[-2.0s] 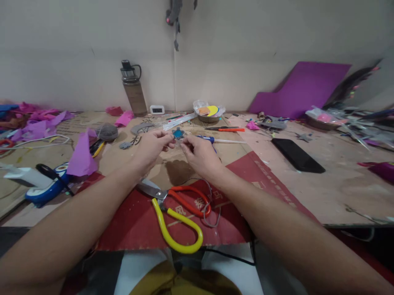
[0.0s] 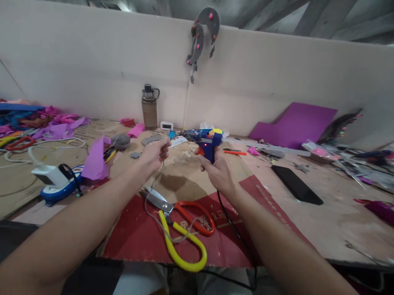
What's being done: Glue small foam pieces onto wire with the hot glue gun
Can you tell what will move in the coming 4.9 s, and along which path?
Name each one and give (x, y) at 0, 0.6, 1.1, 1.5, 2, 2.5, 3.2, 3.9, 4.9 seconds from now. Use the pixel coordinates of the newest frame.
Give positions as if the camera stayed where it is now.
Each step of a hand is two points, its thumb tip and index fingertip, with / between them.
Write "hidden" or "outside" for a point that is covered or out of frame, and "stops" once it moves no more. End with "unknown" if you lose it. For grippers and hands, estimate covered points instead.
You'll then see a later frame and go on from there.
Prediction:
blue and gray foam star on a string: (172, 134) (176, 137) (177, 137) (177, 137) (177, 138) (178, 138) (171, 134) (193, 146) (197, 155)
left hand: (169, 139)/(168, 141) (175, 140)/(172, 144) (175, 140)/(173, 143) (176, 140)/(174, 143) (176, 141)/(174, 143) (177, 140)/(174, 143) (170, 138)/(168, 141) (190, 148)/(187, 152) (197, 160)/(194, 161)
right hand: (200, 155)/(200, 148) (198, 159)/(196, 149) (198, 159)/(197, 148) (199, 159)/(196, 147) (198, 159)/(198, 142) (198, 158)/(197, 144) (204, 152)/(206, 147) (200, 147)/(198, 147) (203, 153)/(202, 157)

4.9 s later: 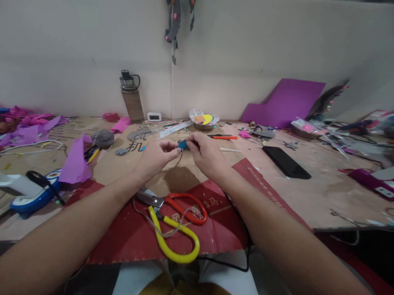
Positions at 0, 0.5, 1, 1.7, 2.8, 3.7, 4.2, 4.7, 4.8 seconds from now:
blue and gray foam star on a string: (182, 145) (175, 137) (174, 135) (175, 137) (177, 143) (173, 143) (180, 147) (178, 156) (178, 156)
left hand: (183, 150)/(181, 152) (174, 141)/(172, 144) (175, 141)/(172, 145) (177, 143)/(174, 147) (180, 150)/(178, 151) (177, 149)/(174, 152) (180, 150)/(179, 151) (176, 157)/(176, 159) (176, 157)/(175, 160)
right hand: (189, 142)/(188, 147) (174, 146)/(184, 140) (180, 143)/(181, 145) (181, 141)/(184, 145) (182, 147)/(182, 149) (182, 147)/(181, 149) (184, 149)/(186, 152) (181, 157)/(181, 159) (181, 157)/(180, 159)

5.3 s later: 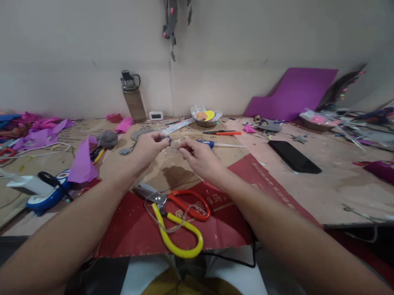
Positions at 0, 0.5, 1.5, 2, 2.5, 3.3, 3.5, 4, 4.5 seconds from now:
blue hot glue gun: (206, 144) (199, 147) (189, 128) (187, 130) (187, 131) (190, 130) (194, 128) (195, 149) hidden
blue and gray foam star on a string: (169, 140) (156, 132) (159, 134) (161, 134) (162, 134) (161, 133) (159, 133) (164, 132) (172, 137)
left hand: (170, 141)/(168, 144) (156, 128)/(154, 129) (158, 132)/(157, 132) (160, 132)/(160, 133) (160, 131)/(160, 134) (160, 131)/(159, 133) (159, 130)/(157, 132) (164, 133)/(165, 134) (171, 138)/(171, 137)
right hand: (181, 150)/(178, 152) (204, 142)/(208, 144) (188, 145)/(185, 131) (189, 146)/(184, 133) (188, 145)/(184, 127) (188, 144)/(185, 131) (192, 142)/(192, 138) (196, 140)/(200, 144) (175, 141)/(182, 138)

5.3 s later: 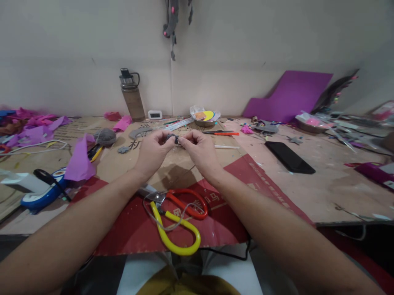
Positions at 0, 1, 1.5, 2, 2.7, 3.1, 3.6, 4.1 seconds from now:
blue and gray foam star on a string: (177, 140) (180, 146) (179, 149) (177, 146) (180, 149) (176, 145) (155, 129) (128, 121)
left hand: (175, 138)/(175, 140) (178, 146)/(179, 145) (177, 148)/(179, 150) (176, 142)/(177, 146) (181, 143)/(181, 147) (177, 139)/(176, 144) (154, 126)/(154, 129) (125, 120)/(124, 121)
right hand: (180, 138)/(182, 144) (182, 144)/(183, 145) (182, 146)/(182, 148) (181, 143)/(183, 146) (184, 144)/(183, 145) (181, 145)/(181, 144) (182, 153)/(179, 158) (196, 142)/(189, 149)

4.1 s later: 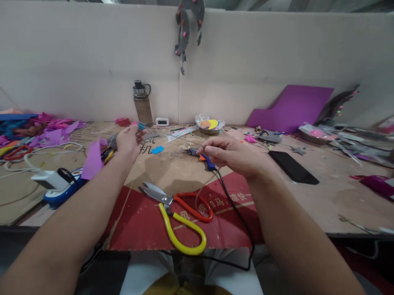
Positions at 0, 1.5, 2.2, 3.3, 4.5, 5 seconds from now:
blue hot glue gun: (206, 159) (201, 133) (197, 135) (202, 133) (217, 151) (217, 151)
blue and gray foam star on a string: (141, 127) (170, 133) (171, 134) (170, 133) (185, 142) (186, 145)
left hand: (139, 126)/(138, 127) (168, 131)/(167, 132) (171, 132)/(170, 134) (168, 131)/(167, 133) (183, 142)/(182, 143) (187, 142)/(187, 144)
right hand: (204, 148)/(198, 154) (196, 148)/(193, 139) (195, 148)/(191, 138) (196, 148)/(195, 139) (186, 145)/(190, 144) (190, 143)/(193, 147)

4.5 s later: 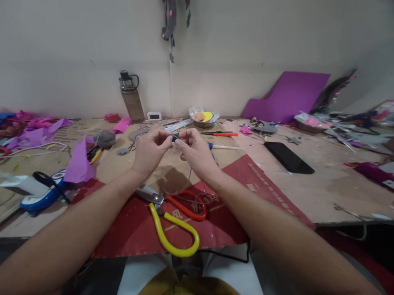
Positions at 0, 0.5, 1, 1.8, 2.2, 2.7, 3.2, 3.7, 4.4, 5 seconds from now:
blue and gray foam star on a string: (174, 138) (176, 141) (178, 142) (178, 144) (178, 147) (177, 149) (174, 147) (179, 149) (172, 142) (137, 124)
left hand: (172, 137)/(172, 138) (177, 138)/(177, 139) (178, 139)/(177, 141) (178, 142)/(177, 144) (180, 143)/(179, 148) (174, 147)/(176, 150) (172, 145)/(173, 147) (180, 145)/(178, 144) (171, 139)/(171, 141) (136, 124)/(133, 125)
right hand: (175, 140)/(180, 139) (180, 139)/(183, 143) (181, 139)/(185, 142) (180, 141)/(181, 143) (182, 142)/(183, 146) (179, 145)/(179, 148) (178, 145)/(178, 145) (182, 145)/(184, 149) (178, 146)/(179, 151) (171, 175)/(166, 177)

